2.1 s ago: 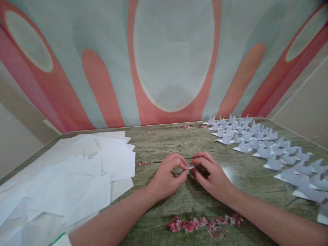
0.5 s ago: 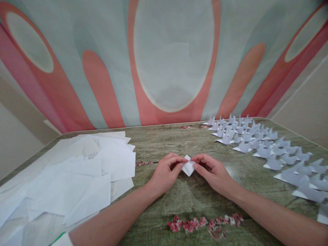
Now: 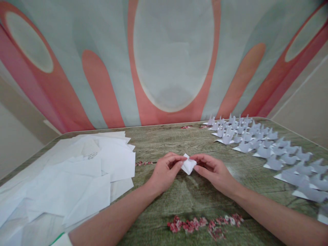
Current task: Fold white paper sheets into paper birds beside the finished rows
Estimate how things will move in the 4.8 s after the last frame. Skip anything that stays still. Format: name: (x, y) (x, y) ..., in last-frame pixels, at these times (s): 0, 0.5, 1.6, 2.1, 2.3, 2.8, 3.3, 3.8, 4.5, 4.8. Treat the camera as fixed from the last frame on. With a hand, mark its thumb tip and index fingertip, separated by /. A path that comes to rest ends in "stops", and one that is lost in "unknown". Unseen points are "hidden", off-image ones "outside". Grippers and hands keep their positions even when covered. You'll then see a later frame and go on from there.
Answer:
left hand: (183, 162)/(188, 161) (183, 162)/(188, 160) (191, 173)/(191, 156) (191, 173)/(191, 156) (190, 172)/(191, 156) (191, 172)/(191, 156) (191, 172)/(191, 156) (192, 175)/(191, 156) stops

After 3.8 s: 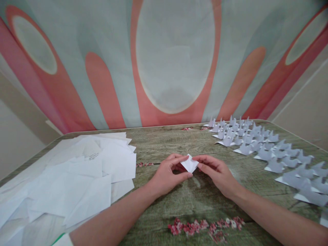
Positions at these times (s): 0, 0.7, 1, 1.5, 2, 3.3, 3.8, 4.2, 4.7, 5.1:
small folded white paper: (190, 165) (189, 165) (189, 165) (190, 165) (190, 165) (189, 163) (189, 163) (189, 163) (189, 166) (189, 172)
right hand: (198, 164)/(193, 161) (196, 168)/(193, 166) (196, 167)/(194, 166) (196, 169)/(195, 167) (195, 170)/(194, 167) (196, 169)/(193, 166) (196, 169)/(193, 166) (196, 169)/(193, 166) (195, 170)/(192, 168) (195, 172)/(191, 168)

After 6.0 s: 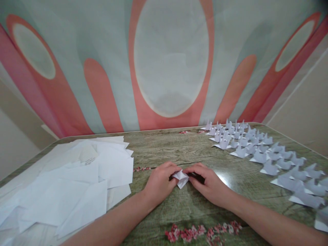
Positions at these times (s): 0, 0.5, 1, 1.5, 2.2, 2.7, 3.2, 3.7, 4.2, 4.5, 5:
left hand: (177, 178)/(184, 173) (179, 178)/(184, 173) (179, 179)/(184, 173) (178, 178)/(184, 174) (179, 178)/(185, 174) (179, 178)/(186, 173) (180, 177)/(187, 173) (181, 177)/(189, 173) (184, 177)/(189, 175) stops
right hand: (191, 178)/(183, 174) (189, 177)/(183, 174) (187, 178)/(184, 180) (186, 178)/(183, 180) (184, 180)/(183, 179) (184, 179)/(185, 179) stops

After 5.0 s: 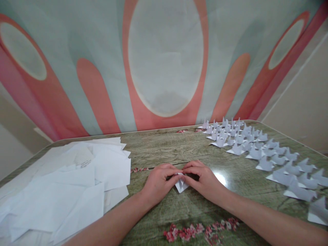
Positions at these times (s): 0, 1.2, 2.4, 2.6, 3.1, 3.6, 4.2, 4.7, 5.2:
left hand: (182, 176)/(186, 175) (185, 184)/(185, 177) (185, 187)/(186, 181) (184, 187)/(186, 182) (190, 197)/(188, 182) (189, 208)/(188, 189) (177, 188)/(181, 184) (179, 188)/(178, 179) (177, 185)/(173, 180)
right hand: (183, 176)/(180, 177) (186, 178)/(181, 177) (188, 180)/(181, 179) (189, 181)/(181, 180) (195, 180)/(182, 179) (191, 185)/(184, 182) (191, 184)/(183, 181) (187, 183)/(181, 178) (186, 179)/(180, 177)

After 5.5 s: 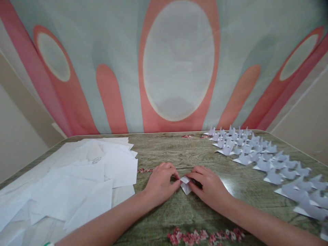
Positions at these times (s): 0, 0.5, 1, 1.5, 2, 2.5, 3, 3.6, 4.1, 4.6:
left hand: (180, 181)/(179, 180) (179, 176)/(182, 177) (178, 176)/(183, 177) (179, 175)/(183, 176) (181, 175)/(185, 176) (182, 179)/(187, 176) (184, 180)/(186, 174) (184, 179)/(185, 175) stops
right hand: (191, 181)/(186, 179) (187, 173)/(184, 173) (187, 173)/(185, 173) (187, 173)/(185, 173) (186, 174)/(184, 174) (187, 177)/(183, 174) (189, 178)/(183, 175) (188, 178)/(182, 175) (189, 177)/(181, 174) (186, 180)/(182, 178)

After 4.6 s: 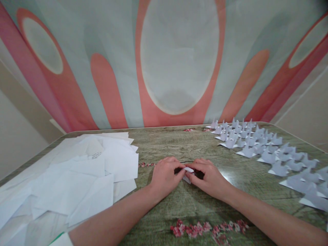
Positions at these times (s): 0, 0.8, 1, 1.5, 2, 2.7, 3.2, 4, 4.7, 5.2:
left hand: (184, 170)/(187, 169) (184, 171)/(185, 172) (184, 172)/(186, 172) (183, 172)/(185, 173) (182, 171)/(184, 172) (184, 173)/(182, 174) (184, 173)/(182, 174) (185, 181)/(187, 177) (186, 191)/(191, 179) (184, 181)/(186, 179)
right hand: (188, 174)/(184, 171) (189, 173)/(186, 173) (190, 173)/(186, 173) (190, 174)/(187, 172) (192, 182)/(187, 181) (195, 176)/(193, 180) (194, 174)/(184, 170) (198, 175)/(185, 173) (194, 170)/(190, 168) (190, 175)/(191, 169)

